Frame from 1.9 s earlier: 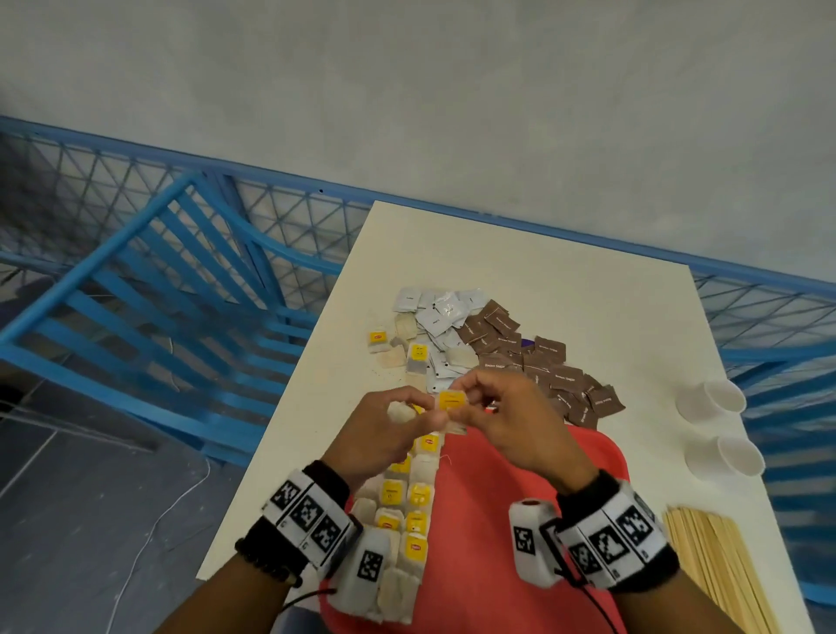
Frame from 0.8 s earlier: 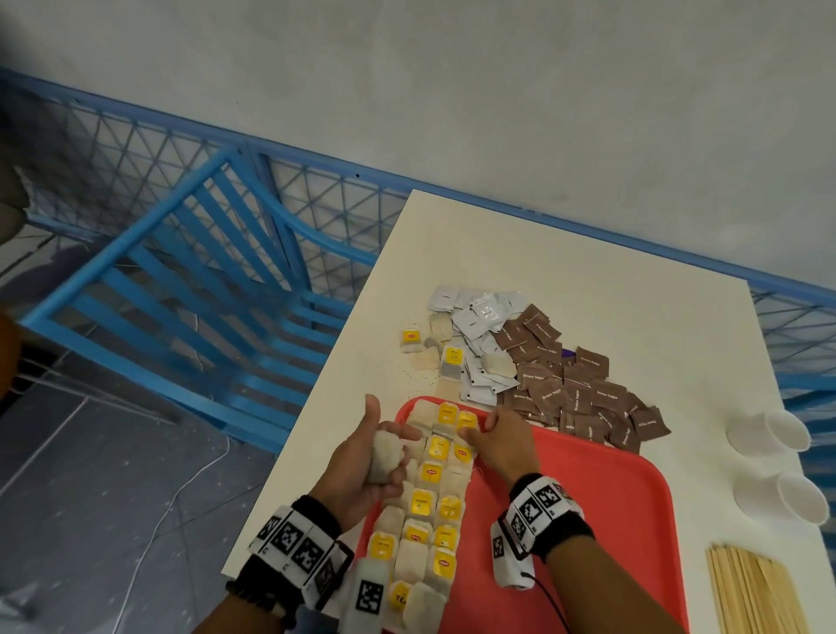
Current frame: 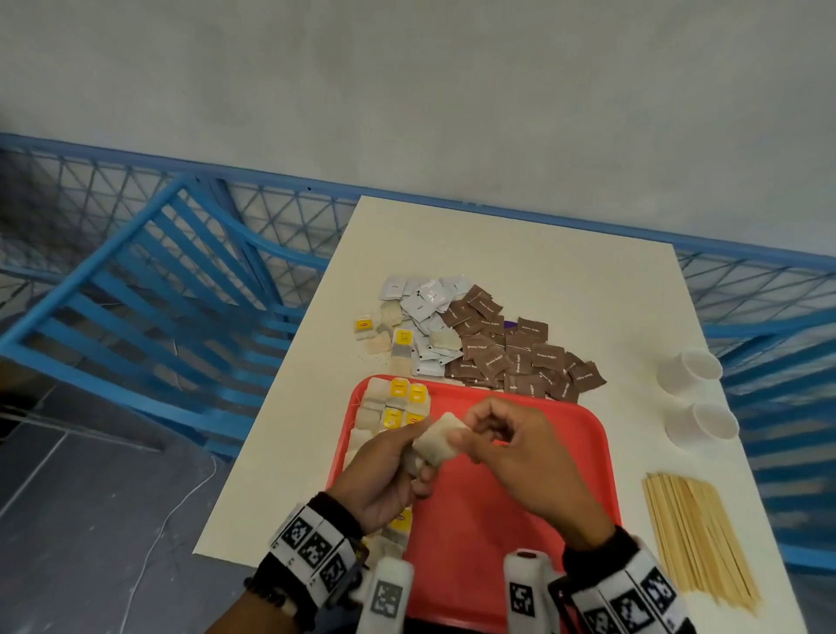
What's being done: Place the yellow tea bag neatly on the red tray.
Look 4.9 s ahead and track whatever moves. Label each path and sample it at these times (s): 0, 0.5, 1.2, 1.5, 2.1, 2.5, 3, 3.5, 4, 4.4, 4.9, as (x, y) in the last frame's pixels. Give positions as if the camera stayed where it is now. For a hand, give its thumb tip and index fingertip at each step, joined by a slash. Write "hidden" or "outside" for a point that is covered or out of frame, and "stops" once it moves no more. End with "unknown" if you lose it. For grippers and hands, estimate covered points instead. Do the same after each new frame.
yellow-tag tea bag: (439, 438) (440, 419) (411, 439) (385, 432) (366, 414) stops
yellow-tag tea bag: hidden hidden hidden hidden hidden (306, 447) (370, 460) (388, 435) (410, 427) (429, 417) (392, 434)
left hand: (434, 416)/(444, 435) (473, 426)/(464, 399) (413, 442)/(413, 444) (375, 436)/(377, 442) (321, 438)/(331, 457) (290, 398)/(354, 431) (363, 396)/(406, 461) (408, 420)/(421, 427) (382, 399)/(359, 438) (434, 423)/(444, 364) (408, 426)/(400, 440)
right hand: (449, 437)/(462, 440) (473, 388)/(461, 412) (417, 430)/(417, 436) (386, 434)/(391, 439) (371, 422)/(377, 412) (337, 413)/(343, 417) (393, 431)/(395, 435) (437, 373)/(428, 358) (474, 346)/(456, 328) (482, 353)/(467, 346) (497, 357)/(491, 343)

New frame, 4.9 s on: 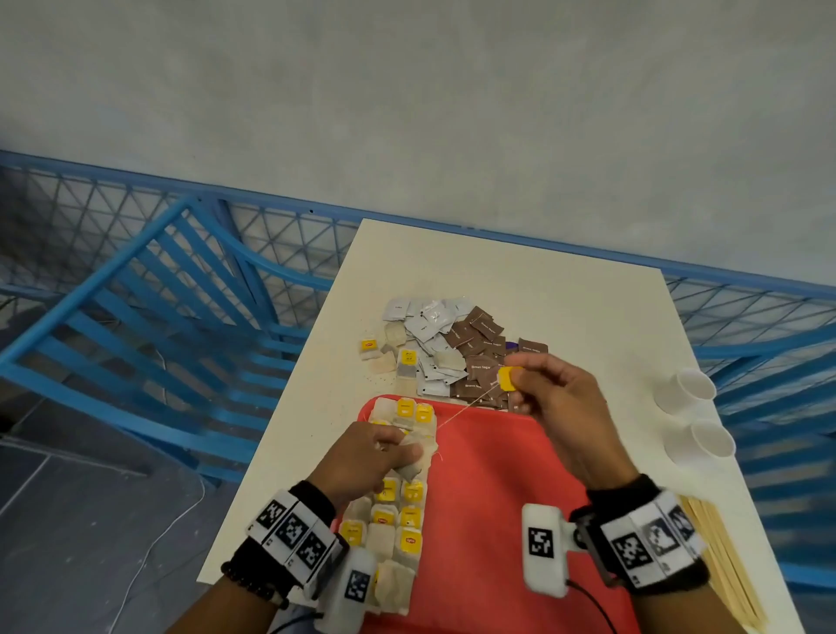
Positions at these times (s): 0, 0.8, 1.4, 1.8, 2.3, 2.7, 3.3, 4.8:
yellow-tag tea bag: (413, 454) (399, 464) (405, 424) (400, 436) stops
yellow-tag tea bag: hidden hidden hidden (327, 467) (363, 451) (421, 428) (441, 382) (421, 439)
left hand: (422, 446)/(414, 460) (394, 461)/(402, 471) (344, 439)/(356, 454) (310, 416)/(354, 433) (328, 389)/(385, 404) (407, 383)/(443, 398) (439, 372)/(439, 373) (373, 394)/(370, 404)
right hand: (510, 377)/(504, 364) (401, 472)/(411, 470) (410, 426)/(418, 432) (401, 434)/(415, 424) (368, 450)/(367, 441) (434, 428)/(428, 414) (452, 375)/(455, 350) (426, 357)/(423, 366)

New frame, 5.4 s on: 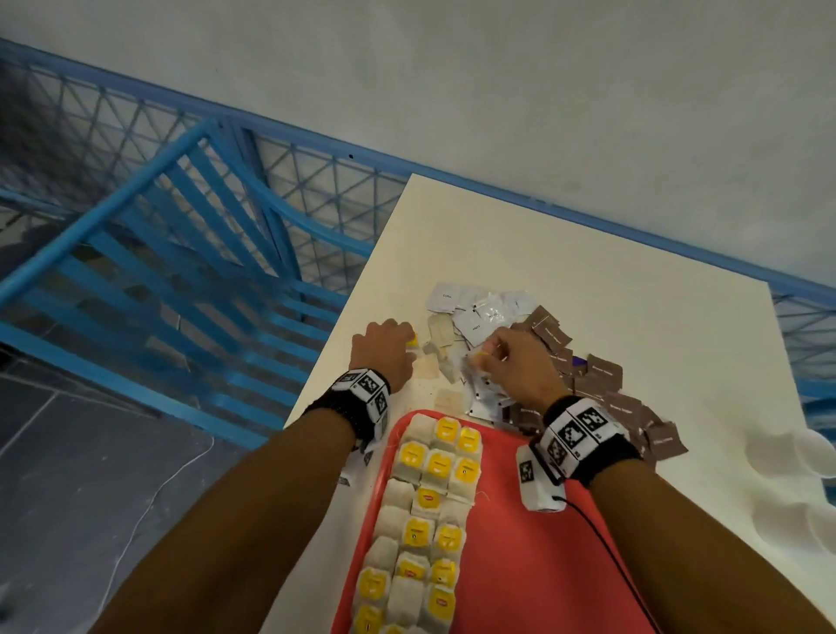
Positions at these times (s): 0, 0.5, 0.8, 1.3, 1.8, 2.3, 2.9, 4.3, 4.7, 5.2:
yellow-tag tea bag: (411, 344) (397, 330) hidden hidden hidden hidden hidden hidden hidden hidden
yellow-tag tea bag: (473, 359) (476, 354) (438, 356) (397, 422) (382, 413) (426, 413) hidden hidden hidden hidden
plain beige tea bag: (441, 329) (441, 329) (441, 329) (441, 329) (458, 347) (482, 372) hidden hidden hidden hidden
beige tea bag with yellow tag: hidden hidden hidden hidden hidden hidden hidden hidden (486, 359) (531, 490)
bunch of tea bags: hidden hidden hidden hidden hidden hidden (444, 425) (375, 428) (376, 444) (494, 543)
left hand: (413, 348)/(409, 336) (397, 328)/(390, 336) (414, 354)/(409, 358) (410, 402)/(406, 413) (400, 410)/(402, 395) (428, 414)/(447, 388) (472, 404)/(471, 414) (400, 425)/(397, 407) (396, 439)/(411, 412) (516, 475)/(540, 501)
right hand: (479, 357)/(488, 361) (478, 345)/(478, 351) (442, 348)/(444, 348) (445, 350)/(447, 356) (440, 350)/(433, 342) (488, 373)/(485, 360) (523, 383)/(514, 387) (449, 390)/(448, 373) (496, 353)/(498, 351) (515, 492)/(515, 484)

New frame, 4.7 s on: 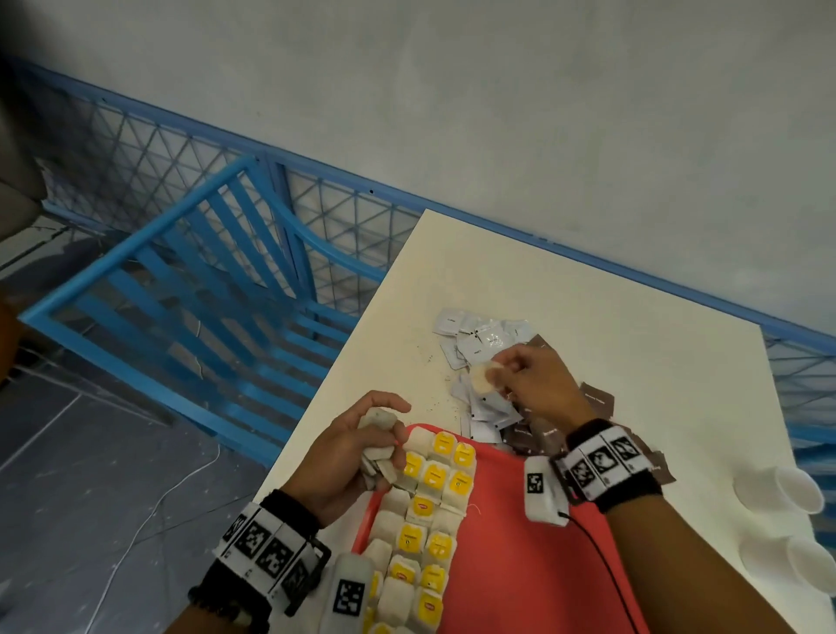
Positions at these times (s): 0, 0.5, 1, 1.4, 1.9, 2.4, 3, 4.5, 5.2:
beige tea bag with yellow tag: (482, 378) (513, 492) (488, 497) (557, 477) (552, 498) (508, 474) (460, 459) (401, 493) (401, 493)
bunch of tea bags: (378, 444) (477, 535) (456, 531) (441, 529) (494, 481) (439, 466) (358, 441) (374, 525) (470, 544)
green-tag tea bag: hidden hidden hidden hidden hidden (482, 521) hidden hidden (502, 560)
left hand: (396, 441)/(411, 417) (499, 474)/(520, 501) (491, 496)/(493, 507) (482, 507)/(473, 490) (554, 487)/(542, 486) (498, 466)/(492, 467) (409, 431)/(401, 437) (416, 475)/(427, 485) (495, 496)/(505, 513)
right hand: (492, 372)/(493, 370) (500, 493)/(499, 486) (502, 488)/(510, 474) (581, 477)/(572, 475) (559, 493)/(564, 474) (520, 502)/(518, 469) (462, 461)/(464, 461) (450, 526)/(439, 530) (631, 579)/(599, 541)

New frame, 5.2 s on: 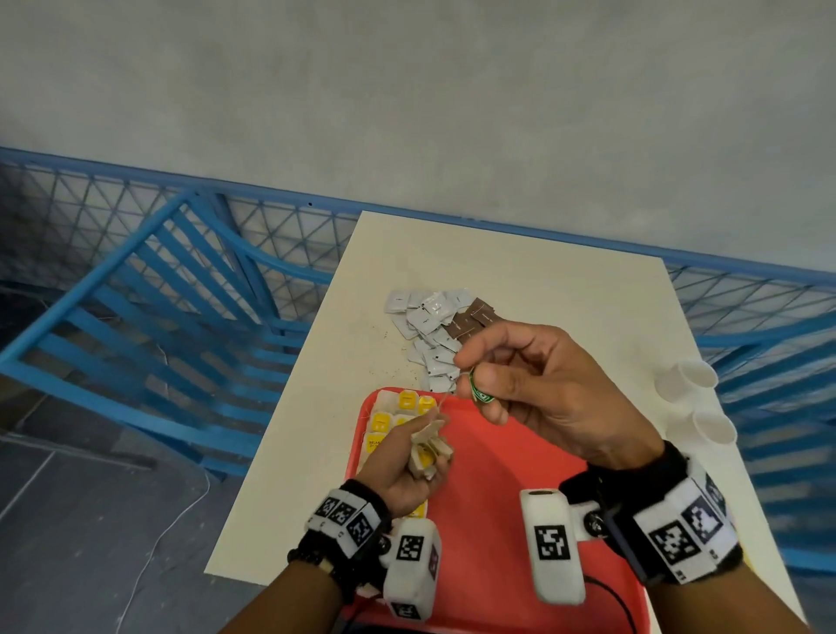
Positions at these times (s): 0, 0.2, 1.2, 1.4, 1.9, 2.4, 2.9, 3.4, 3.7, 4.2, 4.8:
bunch of tea bags: (427, 452) (430, 459) (450, 426) (440, 421) (411, 424) (340, 394) (366, 473) (356, 455) (371, 426) (393, 429) (403, 425)
green-tag tea bag: (435, 430) (472, 419) (495, 435) (479, 429) (448, 414) (391, 385) (397, 453) stops
yellow-tag tea bag: hidden hidden hidden hidden hidden hidden hidden hidden hidden (455, 388) (434, 411)
left hand: (441, 411)/(451, 422) (449, 427)/(457, 425) (493, 439)/(495, 419) (478, 414)/(465, 433) (440, 412)/(441, 423) (373, 390)/(373, 390) (359, 480)/(380, 446) (363, 456)/(365, 449) (399, 410)/(397, 416) (414, 399)/(424, 408) (429, 393)/(428, 423)
right hand: (483, 373)/(462, 358) (541, 347)/(519, 320) (561, 300)/(557, 277) (548, 311)/(545, 290) (448, 406)/(458, 390) (393, 384)/(402, 387) (399, 456)/(410, 458) (400, 442)/(420, 439) (393, 412)/(401, 420) (466, 390)/(465, 401) (440, 418)/(431, 416)

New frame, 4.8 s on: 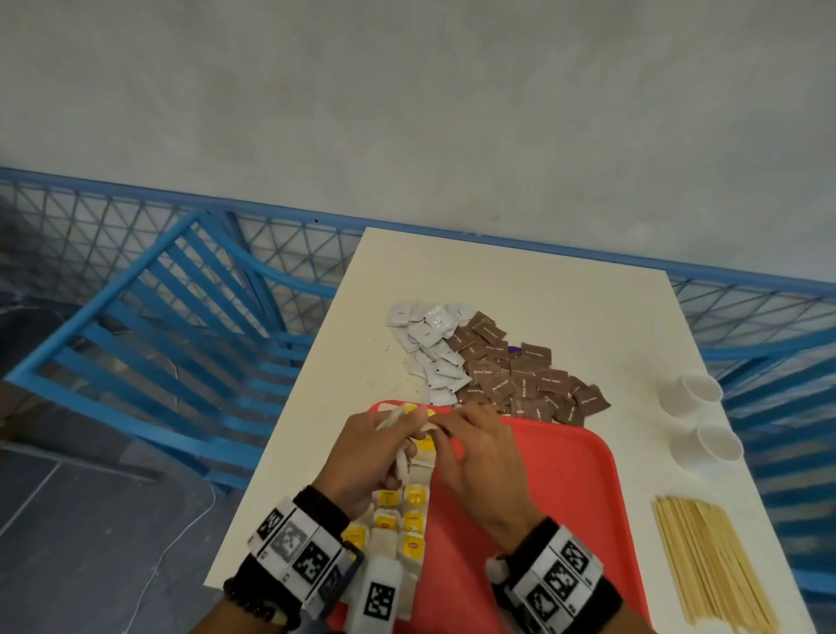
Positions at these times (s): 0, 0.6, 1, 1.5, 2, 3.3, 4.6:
bunch of tea bags: (397, 438) (370, 419) (360, 407) (332, 441) (367, 449) (392, 432) (336, 462)
yellow-tag tea bag: (428, 424) (408, 420) (418, 419) (418, 466) (408, 459) hidden hidden
yellow-tag tea bag: hidden hidden hidden hidden (376, 419) (445, 417) (375, 457)
left hand: (423, 406)/(422, 435) (404, 420)/(404, 420) (393, 401)/(392, 409) (354, 417)/(359, 432) (365, 401)/(399, 422) (434, 412)/(421, 442) (367, 464)/(353, 482)
right hand: (434, 431)/(426, 429) (411, 438)/(410, 425) (421, 428)/(433, 448) (417, 473)/(434, 476) (406, 428)/(415, 434) (460, 406)/(463, 391) (379, 447)/(381, 449)

